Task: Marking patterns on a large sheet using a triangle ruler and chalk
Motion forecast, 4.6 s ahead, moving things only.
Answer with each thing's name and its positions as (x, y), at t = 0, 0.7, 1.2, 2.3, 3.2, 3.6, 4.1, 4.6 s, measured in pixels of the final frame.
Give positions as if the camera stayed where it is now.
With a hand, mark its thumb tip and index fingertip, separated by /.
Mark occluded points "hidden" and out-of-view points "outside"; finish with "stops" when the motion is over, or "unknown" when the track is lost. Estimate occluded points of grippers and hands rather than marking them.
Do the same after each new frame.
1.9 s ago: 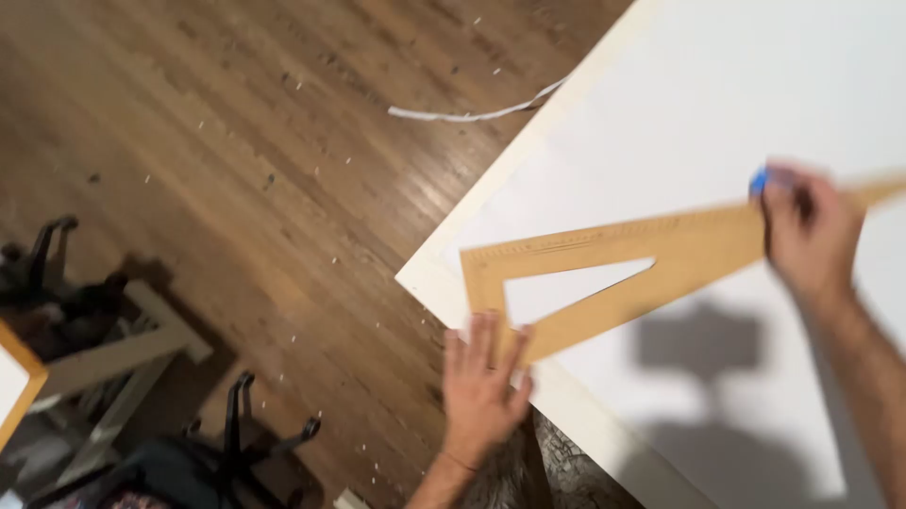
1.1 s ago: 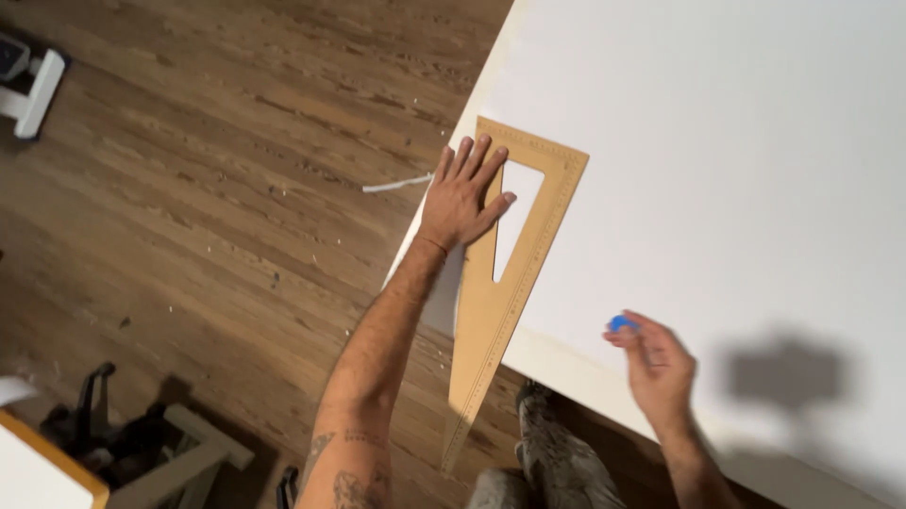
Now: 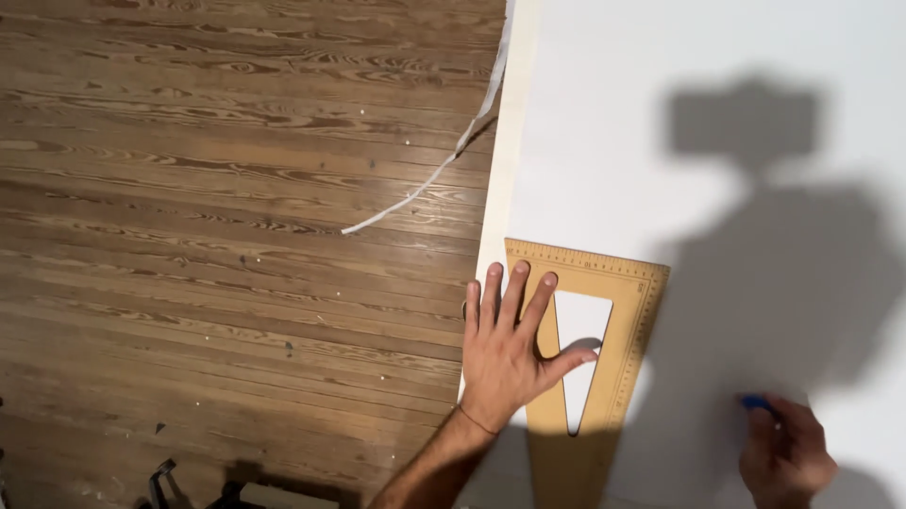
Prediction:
tan wooden triangle ruler: (572, 443) (574, 431) (574, 430) (569, 429) (568, 423) (506, 497) outside hidden
blue tailor's chalk: (756, 403) (751, 401) (756, 401) (753, 400) (758, 393) (777, 452) outside outside
left hand: (596, 348)/(548, 272) (591, 339)/(553, 269) (586, 330)/(546, 266) (590, 355)/(547, 267) outside outside unknown
right hand: (761, 407)/(777, 396) (756, 410)/(768, 399) (762, 407)/(774, 398) (761, 404)/(771, 397) (766, 399)/(768, 393) (792, 460)/(796, 450) outside outside

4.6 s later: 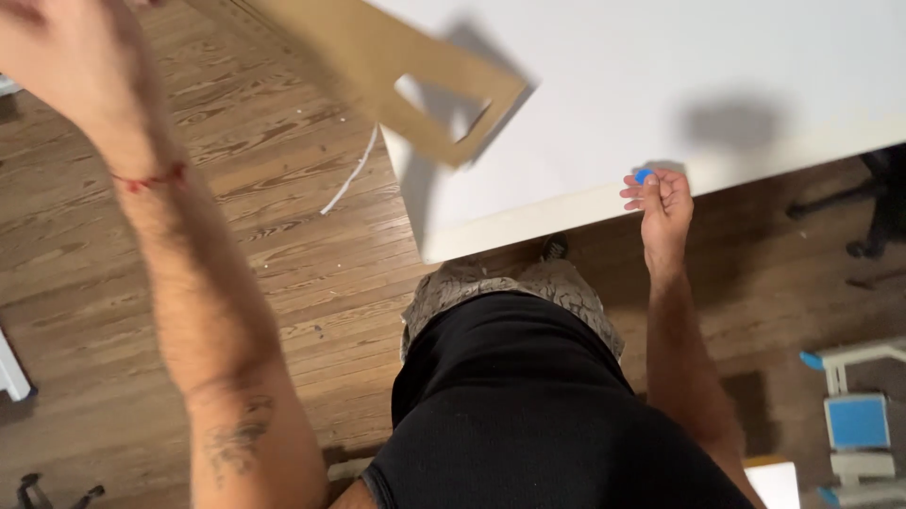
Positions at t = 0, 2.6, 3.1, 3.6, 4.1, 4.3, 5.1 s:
tan wooden triangle ruler: hidden (532, 152) (532, 154) (525, 161) (535, 146) (541, 141) (548, 141)
blue tailor's chalk: (643, 175) hidden hidden (523, 86) (526, 77) (531, 69) outside

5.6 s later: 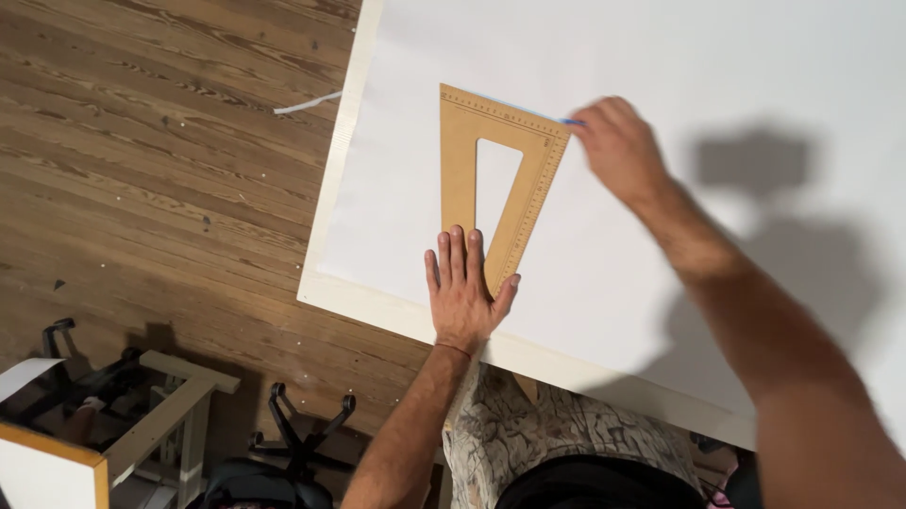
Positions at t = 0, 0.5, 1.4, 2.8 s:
tan wooden triangle ruler: (491, 271) (490, 283) (492, 282) (558, 312)
blue tailor's chalk: (572, 122) (717, 295) (605, 364) (621, 376)
left hand: (515, 279)/(472, 235) (481, 284)/(471, 245) (491, 292)/(481, 257) (559, 324)/(548, 285)
right hand: (568, 126)/(571, 123) (717, 301)/(715, 288) (606, 373)/(604, 354) (629, 382)/(623, 367)

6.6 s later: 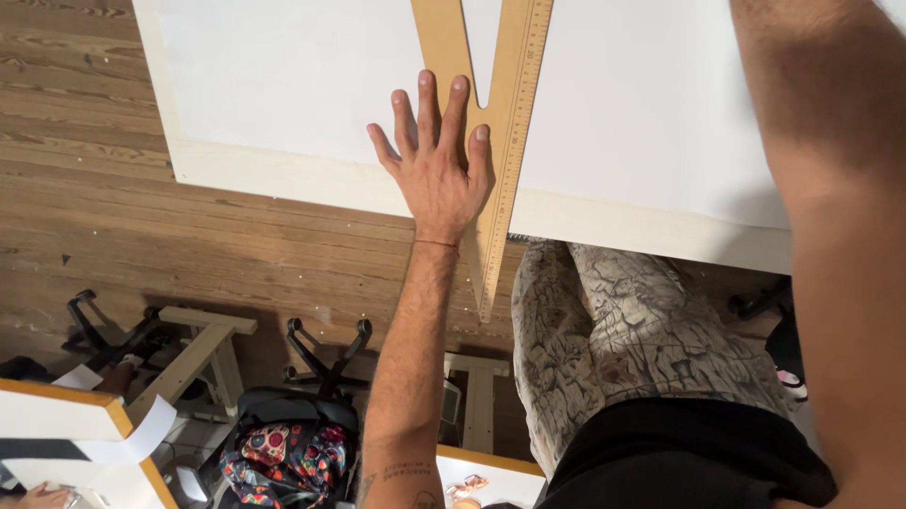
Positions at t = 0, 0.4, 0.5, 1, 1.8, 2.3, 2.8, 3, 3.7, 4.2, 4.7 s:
tan wooden triangle ruler: (483, 116) (479, 122) (477, 121) (479, 136) (463, 136) (452, 102) (498, 94) (510, 112) (510, 108) (545, 120) (547, 124)
blue tailor's chalk: hidden outside outside outside outside (768, 4) (775, 65) (650, 110) (622, 139) (629, 130) (622, 123)
left hand: (484, 127)/(460, 78) (481, 132)/(457, 79) (478, 135)/(453, 81) (477, 145)/(454, 92) (463, 148)/(439, 96) (453, 104)/(434, 52) (503, 114)/(474, 54) (518, 125)/(491, 64) (489, 139)/(457, 77) (549, 167)/(550, 116) (554, 168)/(553, 119)

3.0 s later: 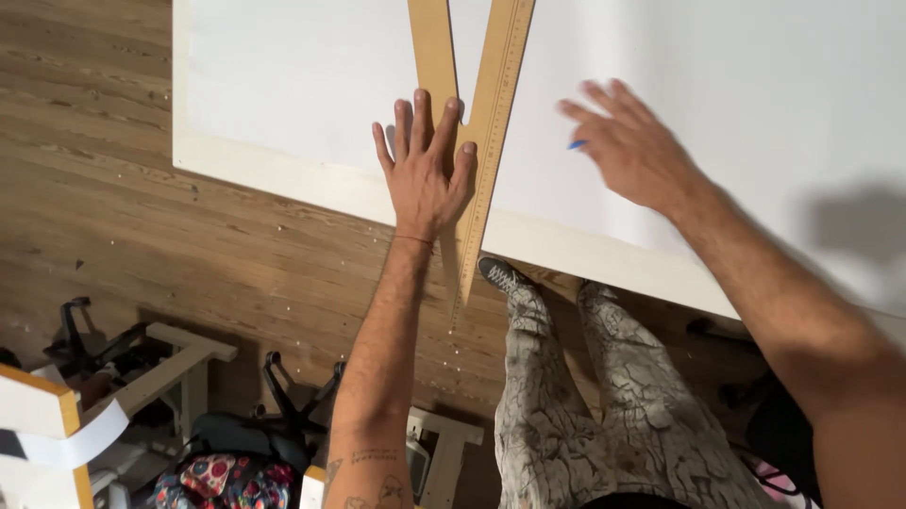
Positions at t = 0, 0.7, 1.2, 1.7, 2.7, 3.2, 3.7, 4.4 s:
tan wooden triangle ruler: (466, 133) (469, 132) (494, 143) (495, 146) (495, 144) (492, 142) (494, 145) (498, 151)
blue tailor's chalk: (578, 144) (560, 169) (565, 161) (560, 156) outside outside outside (890, 57)
left hand: (471, 143)/(453, 95) (450, 153)/(429, 105) (495, 179)/(498, 141) (500, 182)/(501, 144) (501, 179)/(502, 139) (498, 178)/(499, 138) (501, 179)/(501, 138) (504, 188)/(505, 144)
right hand: (587, 149)/(579, 143) (567, 168)/(561, 160) (565, 167)/(550, 131) (562, 163)/(546, 128) outside outside outside (890, 68)/(901, 56)

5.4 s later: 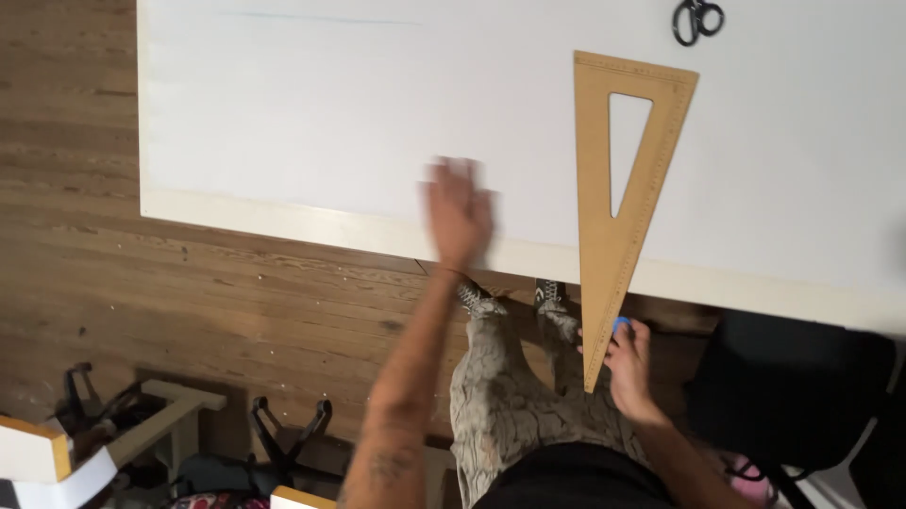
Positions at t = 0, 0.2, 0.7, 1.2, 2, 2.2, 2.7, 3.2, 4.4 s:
tan wooden triangle ruler: (613, 226) (615, 222) (488, 213) (488, 213) (487, 193) (489, 191) (488, 193) (489, 187) (493, 185)
blue tailor's chalk: (620, 324) (621, 313) (508, 297) (509, 298) (510, 282) (515, 280) (512, 283) (572, 287) hidden
left hand: (488, 194)/(473, 160) (445, 209)/(410, 173) (459, 220)/(442, 174) (491, 235)/(503, 180) (488, 242)/(501, 178) (490, 233)/(501, 177) (488, 240)/(499, 182) (491, 239)/(503, 177) (488, 234)/(504, 171)
right hand: (623, 325)/(626, 320) (621, 317)/(626, 313) (506, 303)/(508, 298) (507, 305)/(512, 300) (506, 285)/(509, 284) (514, 282)/(514, 283) (510, 285)/(512, 286) (571, 292)/(575, 291) (523, 47)/(504, 30)

